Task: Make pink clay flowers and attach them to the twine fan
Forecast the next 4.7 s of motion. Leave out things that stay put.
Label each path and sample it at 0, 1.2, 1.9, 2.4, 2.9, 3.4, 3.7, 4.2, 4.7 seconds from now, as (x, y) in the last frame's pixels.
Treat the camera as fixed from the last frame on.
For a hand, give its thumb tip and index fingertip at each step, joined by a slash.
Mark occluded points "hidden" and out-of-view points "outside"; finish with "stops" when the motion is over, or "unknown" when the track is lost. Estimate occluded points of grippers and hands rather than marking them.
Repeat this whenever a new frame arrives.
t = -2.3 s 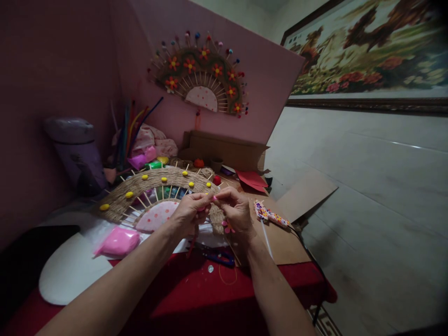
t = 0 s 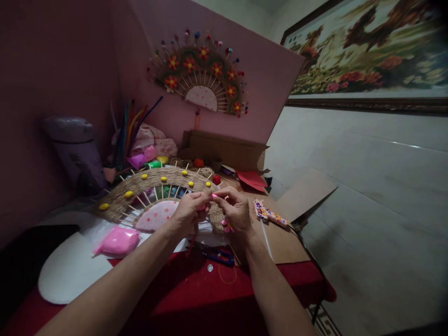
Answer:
pink clay petal: (214, 196) (213, 197) (214, 196) (214, 196) (213, 196) (228, 188) (220, 187) (212, 196) (210, 197)
left hand: (215, 192)/(205, 205) (215, 193)/(208, 205) (216, 194)/(206, 205) (215, 192)/(209, 203) (216, 194)/(208, 204) (203, 185)/(203, 183) (190, 189)/(197, 182) (197, 201)/(199, 202) (198, 201)/(200, 200)
right hand: (214, 197)/(213, 198) (212, 198)/(213, 199) (215, 196)/(214, 196) (215, 195)/(215, 197) (214, 197)/(214, 191) (225, 189)/(227, 189) (221, 188)/(220, 188) (213, 194)/(213, 196) (210, 197)/(212, 198)

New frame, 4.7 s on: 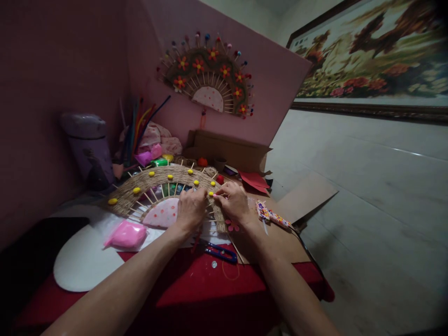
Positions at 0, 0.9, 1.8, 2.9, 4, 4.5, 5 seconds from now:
left hand: (203, 199)/(205, 198) (206, 199)/(206, 199) (204, 199)/(205, 200) (204, 199)/(206, 200) (203, 198)/(206, 198) (207, 181)/(206, 186) (216, 186)/(215, 184)
right hand: (215, 196)/(216, 197) (216, 198)/(216, 199) (218, 203)/(212, 195) (214, 195)/(215, 196) (215, 199)/(213, 196) (220, 188)/(216, 185) (212, 198)/(209, 194)

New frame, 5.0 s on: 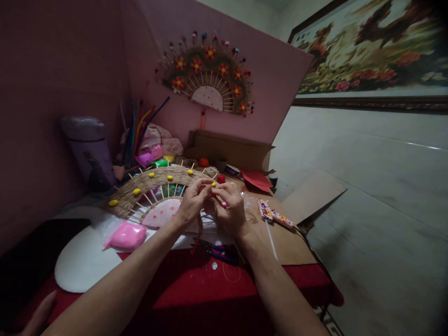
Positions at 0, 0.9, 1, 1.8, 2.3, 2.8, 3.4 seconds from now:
pink clay petal: hidden hidden (213, 193) (205, 188) (204, 189) (205, 190) hidden
left hand: (215, 186)/(214, 184) (217, 189)/(213, 187) (216, 188)/(212, 188) (203, 186)/(206, 185) stops
right hand: (212, 198)/(208, 193) (214, 194)/(213, 195) (217, 192)/(213, 191) (234, 182)/(233, 180) (230, 179)/(232, 175) (231, 183)/(231, 180) (241, 176)/(238, 178)

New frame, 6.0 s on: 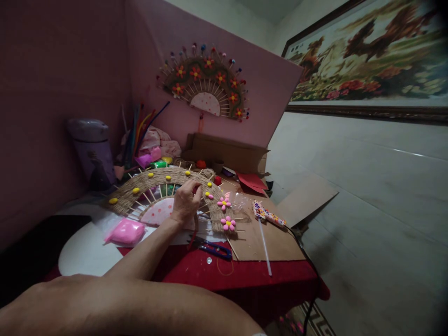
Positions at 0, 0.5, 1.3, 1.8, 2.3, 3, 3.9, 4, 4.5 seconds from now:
pink clay petal: hidden hidden (202, 184) (209, 191) (208, 196) hidden (212, 192) stops
left hand: (200, 187)/(204, 188) (196, 185)/(199, 187) (205, 181)/(205, 182) (210, 190)/(206, 187) (210, 195)/(205, 192) (212, 199)/(206, 196) (216, 190)/(212, 197) (216, 190)/(212, 197) (214, 188)/(208, 199)

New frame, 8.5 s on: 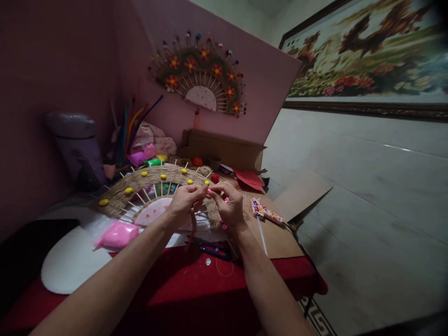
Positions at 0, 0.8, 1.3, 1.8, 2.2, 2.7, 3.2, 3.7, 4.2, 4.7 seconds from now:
left hand: (211, 186)/(204, 198) (211, 188)/(203, 198) (200, 182)/(199, 188) (198, 198)/(192, 202) stops
right hand: (211, 191)/(209, 192) (208, 192)/(210, 194) (212, 187)/(212, 190) (209, 191)/(209, 190) (209, 192)/(209, 191) (216, 190)/(209, 188) (216, 198)/(208, 193) stops

